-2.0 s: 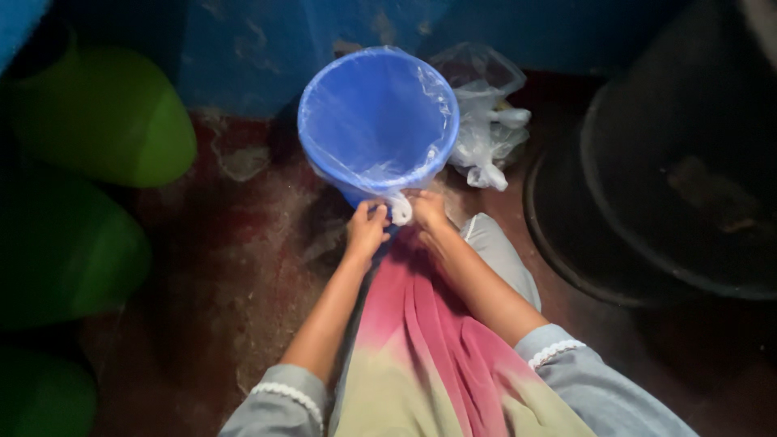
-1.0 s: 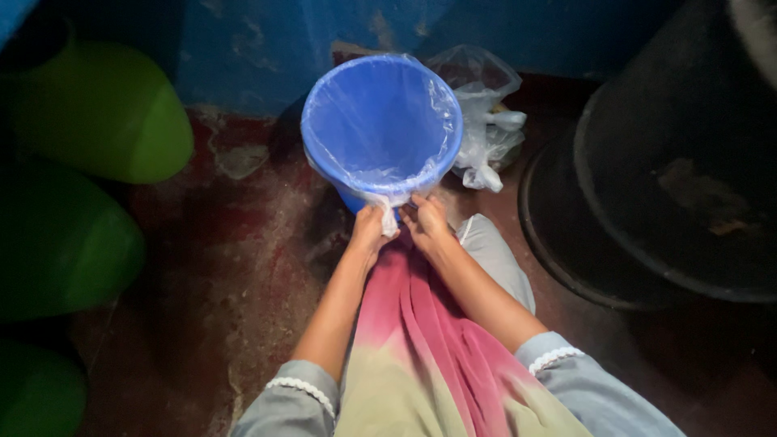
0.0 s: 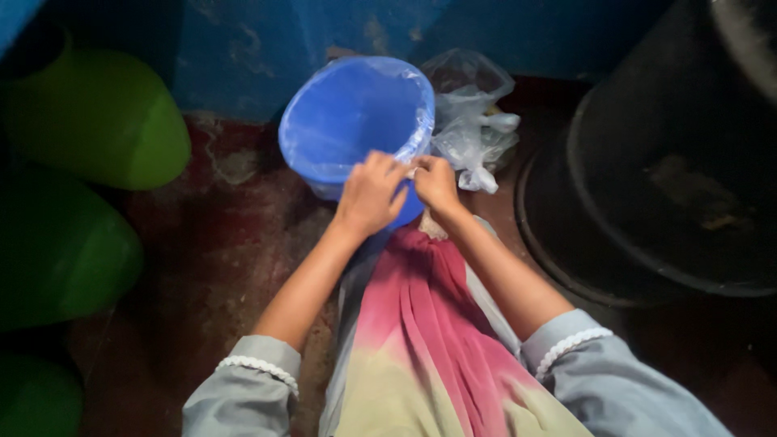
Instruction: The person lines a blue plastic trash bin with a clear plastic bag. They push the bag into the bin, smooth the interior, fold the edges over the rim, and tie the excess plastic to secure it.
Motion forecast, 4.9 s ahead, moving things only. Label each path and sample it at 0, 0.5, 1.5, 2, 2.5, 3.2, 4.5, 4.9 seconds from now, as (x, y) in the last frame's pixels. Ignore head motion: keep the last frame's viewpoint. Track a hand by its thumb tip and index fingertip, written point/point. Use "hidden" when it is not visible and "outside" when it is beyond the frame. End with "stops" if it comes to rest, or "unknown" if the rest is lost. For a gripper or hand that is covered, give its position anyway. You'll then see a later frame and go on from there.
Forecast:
blue plastic trash bin: (361, 137) (382, 150) (391, 134) (380, 143) (389, 144) (389, 138) stops
clear plastic liner bag: (357, 125) (360, 136) (370, 120) (368, 123) (372, 128) (376, 123) (373, 120) (377, 115)
left hand: (403, 194)/(409, 164) (417, 142)/(423, 135) (432, 133)/(435, 129) (439, 135)/(440, 134) (434, 146)/(432, 143) (436, 150)/(436, 146) (437, 136)/(442, 135) (436, 140)/(441, 130)
right hand: (421, 171)/(416, 159) (435, 135)/(428, 141) (447, 137)/(443, 141) (450, 140)/(449, 133) (454, 146)/(456, 138) (443, 148)/(440, 157) (452, 145)/(451, 131) (450, 131)/(440, 142)

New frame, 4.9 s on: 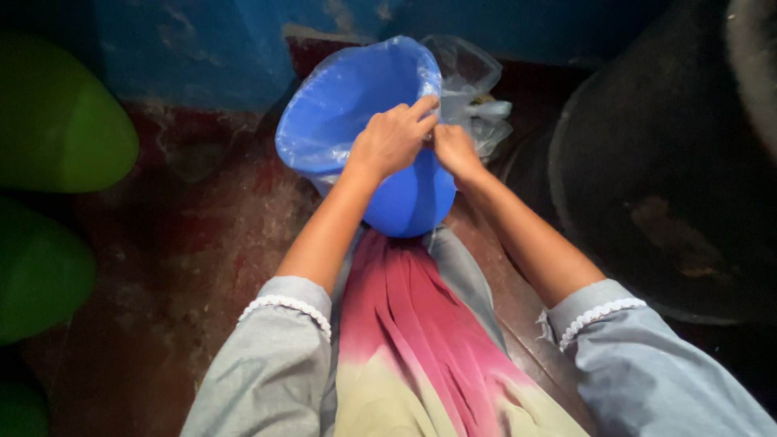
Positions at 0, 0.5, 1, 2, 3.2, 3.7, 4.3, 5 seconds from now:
clear plastic liner bag: (357, 110) (358, 109) (350, 106) (360, 108) (372, 100) (372, 105) (369, 105) (358, 116)
left hand: (422, 137)/(427, 126) (413, 131)/(409, 132) (410, 141)/(419, 122) (411, 147)/(414, 104) (427, 148)/(429, 145) (427, 160)/(432, 144) (422, 148)/(420, 145) (421, 148)/(425, 142)
right hand: (436, 124)/(427, 137) (443, 128)/(440, 135) (425, 139)/(430, 136) (431, 130)/(420, 134) (440, 165)/(437, 136) (444, 134)/(442, 149) (428, 144)/(435, 145) (436, 139)/(442, 157)

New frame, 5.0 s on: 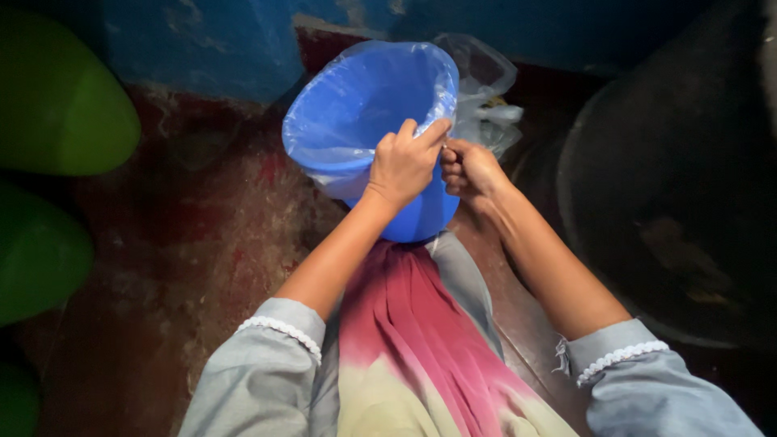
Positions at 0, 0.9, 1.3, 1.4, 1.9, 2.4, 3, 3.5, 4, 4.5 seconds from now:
blue plastic trash bin: (376, 136) (372, 136) (387, 142) (391, 142) (391, 138) (380, 137) (391, 136) (397, 135) (390, 133) (386, 132)
clear plastic liner bag: (370, 113) (362, 108) (382, 108) (387, 106) (388, 103) (374, 102) (386, 90) (396, 84) (390, 89) (386, 83)
left hand: (434, 149)/(438, 143) (424, 141)/(433, 120) (428, 162)/(435, 155) (434, 163)/(439, 154) (436, 156)/(443, 143) (422, 144)/(416, 115) (402, 147)/(410, 114) (402, 137)/(406, 114) (351, 125)/(351, 123) (376, 129)/(379, 121)
right hand: (448, 140)/(453, 159) (433, 138)/(434, 137) (439, 154)/(441, 161) (442, 156)/(444, 163) (445, 157)/(447, 151) (426, 139)/(428, 139) (431, 133)/(427, 109) (436, 133)/(428, 109) (425, 158)/(429, 107) (415, 138)/(403, 111)

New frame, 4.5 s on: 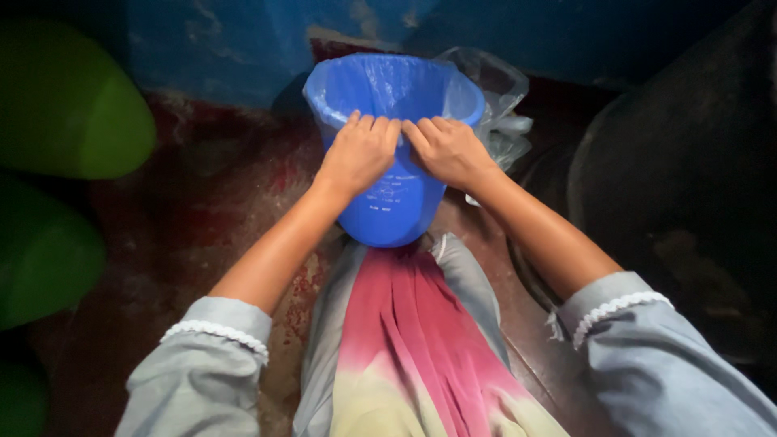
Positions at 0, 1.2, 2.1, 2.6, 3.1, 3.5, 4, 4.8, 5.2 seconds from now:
blue plastic trash bin: (392, 143) (362, 143) (355, 135) (366, 121) (371, 133) (366, 136) (362, 138) (362, 137) (370, 132)
clear plastic liner bag: (393, 96) (359, 98) (353, 91) (365, 83) (372, 122) (366, 131) (362, 135) (362, 132) (370, 126)
left hand: (383, 140)/(386, 133) (348, 137)/(349, 138) (324, 126)/(324, 128) (316, 126)/(316, 129) (327, 176)/(328, 180) (307, 165)/(303, 163) (334, 186)/(326, 211) (311, 169)/(288, 180) (354, 179)/(348, 190)
right hand: (421, 150)/(410, 123) (415, 156)/(406, 122) (380, 138)/(373, 120) (374, 138)/(365, 119) (356, 198)/(349, 175) (445, 171)/(463, 158) (407, 176)/(403, 183) (413, 176)/(416, 177) (416, 178)/(419, 177)

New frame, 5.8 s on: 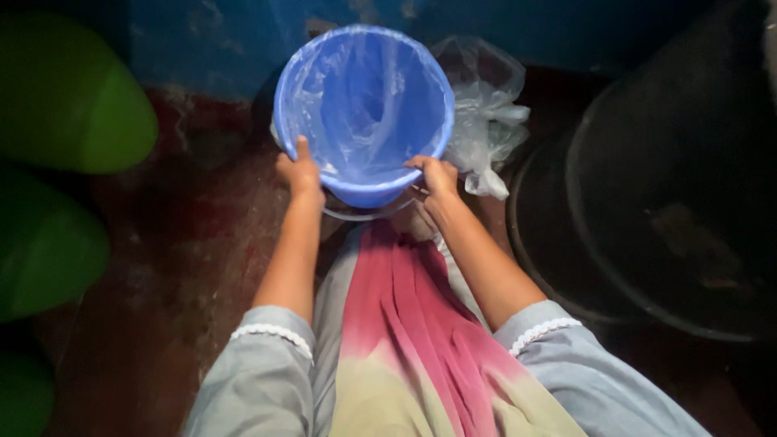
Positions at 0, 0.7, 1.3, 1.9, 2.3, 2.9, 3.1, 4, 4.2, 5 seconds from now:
blue plastic trash bin: (364, 114) (370, 114) (357, 110) (342, 108) (347, 108) (351, 108) (348, 111) (344, 108) stops
clear plastic liner bag: (364, 107) (370, 105) (357, 107) (342, 105) (347, 106) (350, 108) (347, 112) (344, 108) (348, 102) (348, 103)
left hand: (303, 139)/(299, 147) (325, 147)/(326, 163) (335, 161)/(322, 182) (318, 155)/(306, 189) (295, 150)/(302, 164) (429, 162)/(435, 144) (433, 162)/(439, 149) (433, 161)/(438, 146) (434, 157)/(437, 149) (435, 153)/(436, 148)
right hand: (407, 161)/(413, 162) (418, 156)/(425, 154) (414, 151)/(439, 147) (402, 142)/(401, 139) (400, 152)/(401, 158) (448, 149)/(448, 149) (448, 154)/(444, 157) (443, 162)/(441, 166) (445, 150)/(440, 156) (461, 140)/(459, 143)

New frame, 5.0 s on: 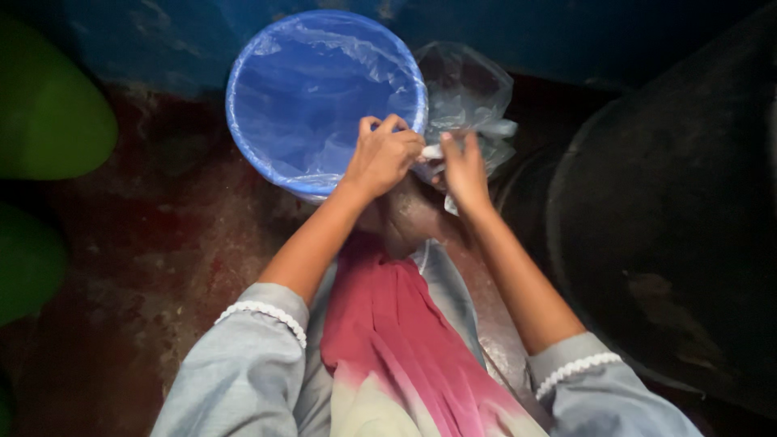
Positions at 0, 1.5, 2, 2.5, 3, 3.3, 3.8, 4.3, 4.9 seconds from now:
blue plastic trash bin: (327, 104) (331, 101) (330, 101) (339, 102) stops
clear plastic liner bag: (327, 103) (331, 100) (331, 101) (339, 101) stops
left hand: (419, 158)/(420, 152) (412, 162)/(424, 154) (419, 162)/(423, 146) (387, 178)/(389, 170) (398, 177)/(394, 168) (395, 175)/(394, 166) (394, 175)/(393, 166) (392, 174)/(392, 165) (398, 169)/(396, 158)
right hand: (446, 143)/(445, 147) (436, 152)/(441, 162) (435, 151)/(436, 159) (427, 147)/(422, 152) (416, 143)/(411, 148) (410, 145)/(416, 148) (426, 147)/(423, 149) (408, 145)/(413, 145) (404, 141)/(408, 164)

